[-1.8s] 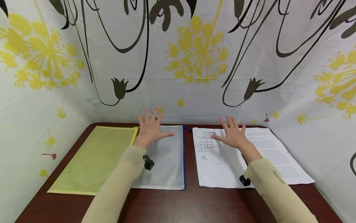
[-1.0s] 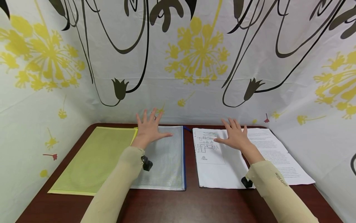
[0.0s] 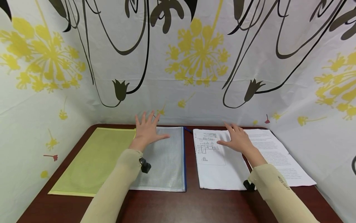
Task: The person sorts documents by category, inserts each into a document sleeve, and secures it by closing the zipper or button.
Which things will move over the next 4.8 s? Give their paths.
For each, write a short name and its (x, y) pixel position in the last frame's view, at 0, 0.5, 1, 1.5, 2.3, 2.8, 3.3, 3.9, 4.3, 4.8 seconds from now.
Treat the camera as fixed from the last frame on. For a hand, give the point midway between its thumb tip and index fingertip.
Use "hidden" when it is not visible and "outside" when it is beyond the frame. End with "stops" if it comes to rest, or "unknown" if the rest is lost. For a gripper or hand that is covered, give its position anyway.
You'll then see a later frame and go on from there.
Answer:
right hand: (225, 133) (226, 134) (228, 135) (229, 137) (231, 140) (232, 142) (235, 144) stops

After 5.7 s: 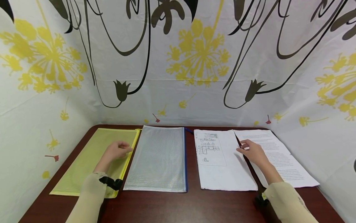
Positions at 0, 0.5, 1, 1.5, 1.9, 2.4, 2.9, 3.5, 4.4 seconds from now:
white paper with handwritten diagrams: (221, 159) (221, 159) (221, 159) (221, 159) (219, 158) (219, 157) (218, 158) (217, 154) (208, 148)
left hand: (134, 148) (134, 150) (133, 153) (133, 154) (133, 155) (133, 157) (131, 156) (128, 152) (127, 149)
right hand: (242, 146) (244, 149) (241, 153) (242, 152) (242, 151) (242, 150) (242, 150) (241, 149) (231, 144)

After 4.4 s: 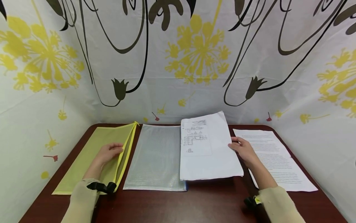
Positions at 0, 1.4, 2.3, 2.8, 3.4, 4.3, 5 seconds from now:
white paper with handwritten diagrams: (208, 147) (179, 148) (166, 152) (160, 153) (158, 155) (151, 151) (148, 150)
right hand: (232, 142) (204, 138) (192, 141) (185, 142) (183, 142) (175, 138) (172, 138)

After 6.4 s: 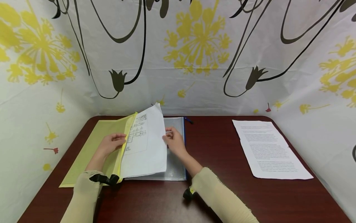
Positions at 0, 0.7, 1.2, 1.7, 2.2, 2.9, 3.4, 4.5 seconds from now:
white paper with handwritten diagrams: (143, 144) (143, 144) (140, 145) (137, 146) (136, 147) (135, 147) stops
right hand: (167, 133) (166, 132) (164, 132) (159, 134) (156, 136) (153, 138) (150, 138) (146, 139)

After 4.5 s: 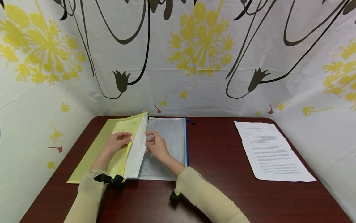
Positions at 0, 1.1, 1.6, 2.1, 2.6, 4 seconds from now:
right hand: (148, 139) (142, 140) (141, 141) (139, 142) (137, 143) (142, 144)

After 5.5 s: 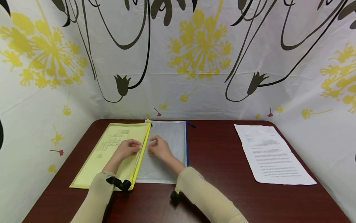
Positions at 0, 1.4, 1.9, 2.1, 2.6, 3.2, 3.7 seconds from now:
left hand: (144, 147) (150, 128) stops
right hand: (152, 144) (165, 127) (162, 126) (158, 125) (156, 125) (162, 128) (160, 132)

